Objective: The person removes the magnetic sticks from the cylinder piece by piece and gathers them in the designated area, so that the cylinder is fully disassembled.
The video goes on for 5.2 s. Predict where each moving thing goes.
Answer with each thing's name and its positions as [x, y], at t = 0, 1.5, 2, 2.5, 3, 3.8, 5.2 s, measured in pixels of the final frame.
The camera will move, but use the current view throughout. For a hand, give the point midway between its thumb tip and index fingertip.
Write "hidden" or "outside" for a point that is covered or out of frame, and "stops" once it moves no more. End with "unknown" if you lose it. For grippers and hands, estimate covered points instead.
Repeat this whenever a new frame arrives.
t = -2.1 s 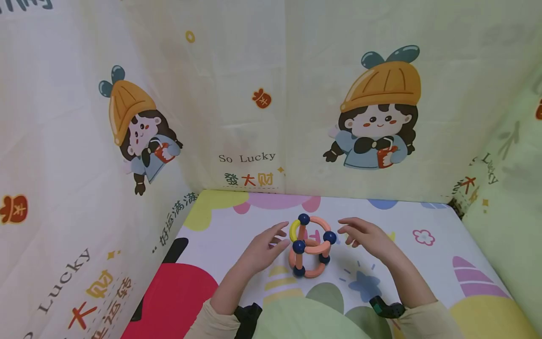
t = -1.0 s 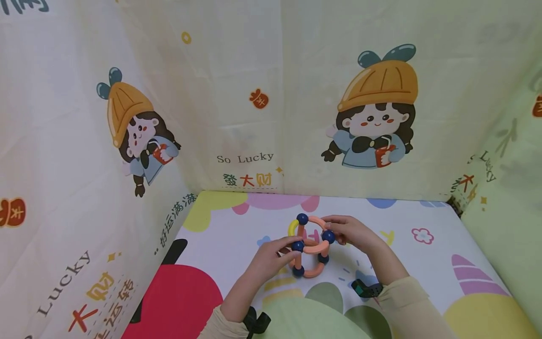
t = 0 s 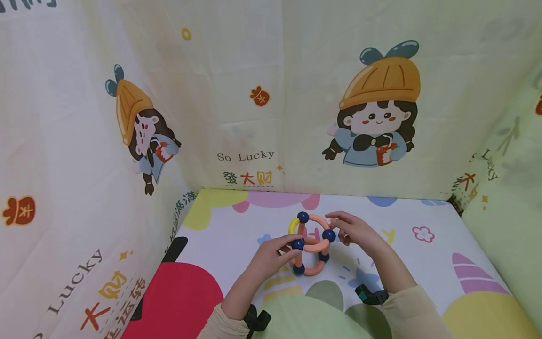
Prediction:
curved pink magnetic stick: [320, 220] [319, 220] [319, 220] [320, 221] [319, 221] [321, 221] [325, 234]
dark blue magnetic ball: [329, 235] [329, 235] [329, 235] [329, 235] [330, 235] [330, 236] [316, 250]
straight pink magnetic stick: [326, 248] [326, 248] [326, 248] [326, 248] [326, 248] [326, 249] [314, 261]
left hand: [301, 247] [301, 247] [300, 246] [292, 243] [299, 266] [300, 271] [288, 257]
right hand: [329, 220] [319, 223] [321, 224] [329, 241] [327, 253] [326, 259] [317, 271]

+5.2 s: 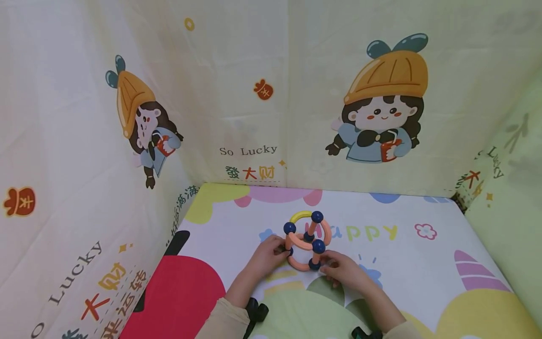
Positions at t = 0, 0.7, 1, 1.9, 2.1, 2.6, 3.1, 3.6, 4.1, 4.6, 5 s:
left hand: [290, 253] [290, 248] [290, 247] [290, 216] [295, 217] stops
right hand: [319, 267] [316, 268] [316, 269] [324, 220] [321, 218] [320, 215] [321, 214] [323, 222] stops

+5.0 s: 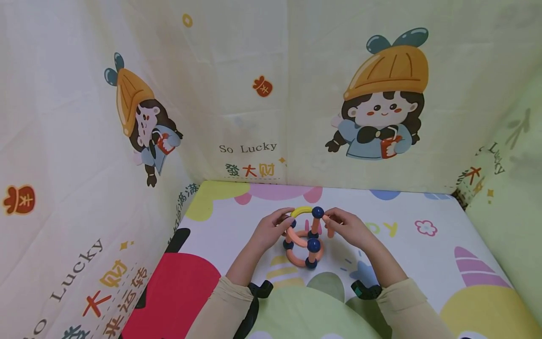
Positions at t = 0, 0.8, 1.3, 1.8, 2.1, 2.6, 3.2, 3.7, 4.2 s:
curved pink magnetic stick: [329, 225] [328, 225] [331, 225] [339, 229] [347, 235] [353, 243] stops
left hand: [294, 215] [294, 215] [293, 215] [292, 214] [291, 215] [287, 219] [287, 233] stops
right hand: [323, 220] [322, 220] [325, 217] [336, 221] [345, 227] [353, 236] [353, 237] [343, 235] [315, 257]

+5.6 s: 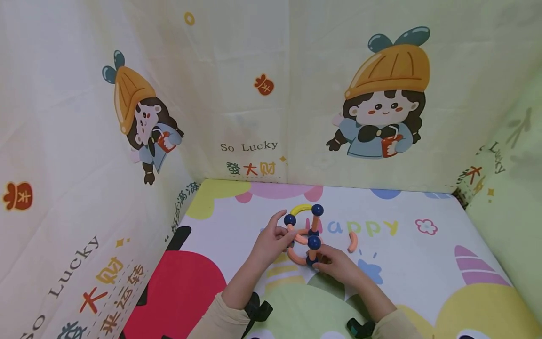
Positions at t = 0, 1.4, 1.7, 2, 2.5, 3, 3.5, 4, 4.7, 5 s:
left hand: [292, 221] [293, 222] [291, 222] [291, 222] [292, 222] [291, 222] [288, 221] [283, 229] [291, 239] [290, 240]
right hand: [310, 263] [309, 254] [309, 253] [308, 254] [309, 255] [310, 255] [309, 252] [309, 253] [313, 244] [309, 240]

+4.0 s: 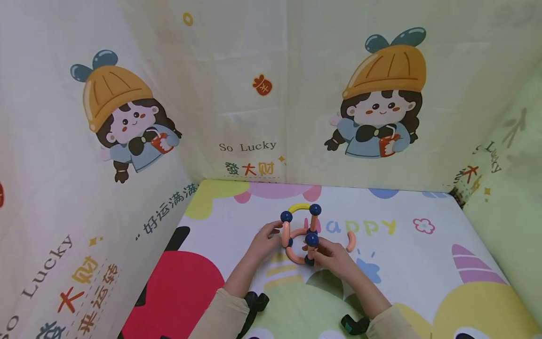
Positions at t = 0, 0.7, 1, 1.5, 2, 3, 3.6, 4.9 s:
dark blue magnetic ball: [312, 239] [311, 239] [311, 239] [312, 238] [314, 235] [342, 219] [352, 220] [347, 225]
left hand: [282, 229] [290, 239] stops
right hand: [307, 252] [312, 244] [308, 240] [305, 242] [310, 240] [341, 220] [353, 221] [339, 223]

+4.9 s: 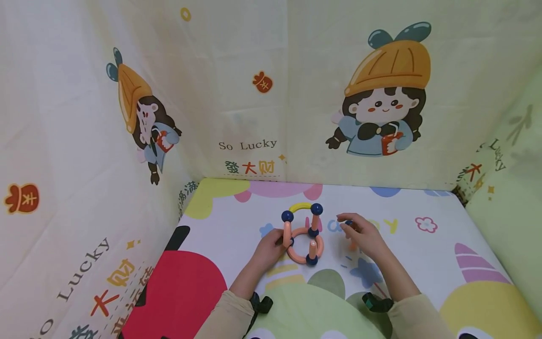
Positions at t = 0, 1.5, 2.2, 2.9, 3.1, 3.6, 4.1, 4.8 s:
straight pink magnetic stick: [313, 250] [313, 250] [313, 248] [321, 243] [336, 239] [355, 232] [368, 232] [369, 233]
right hand: [340, 222] [311, 254] [313, 254] [322, 245] [332, 242] [360, 238] [374, 237] [376, 235]

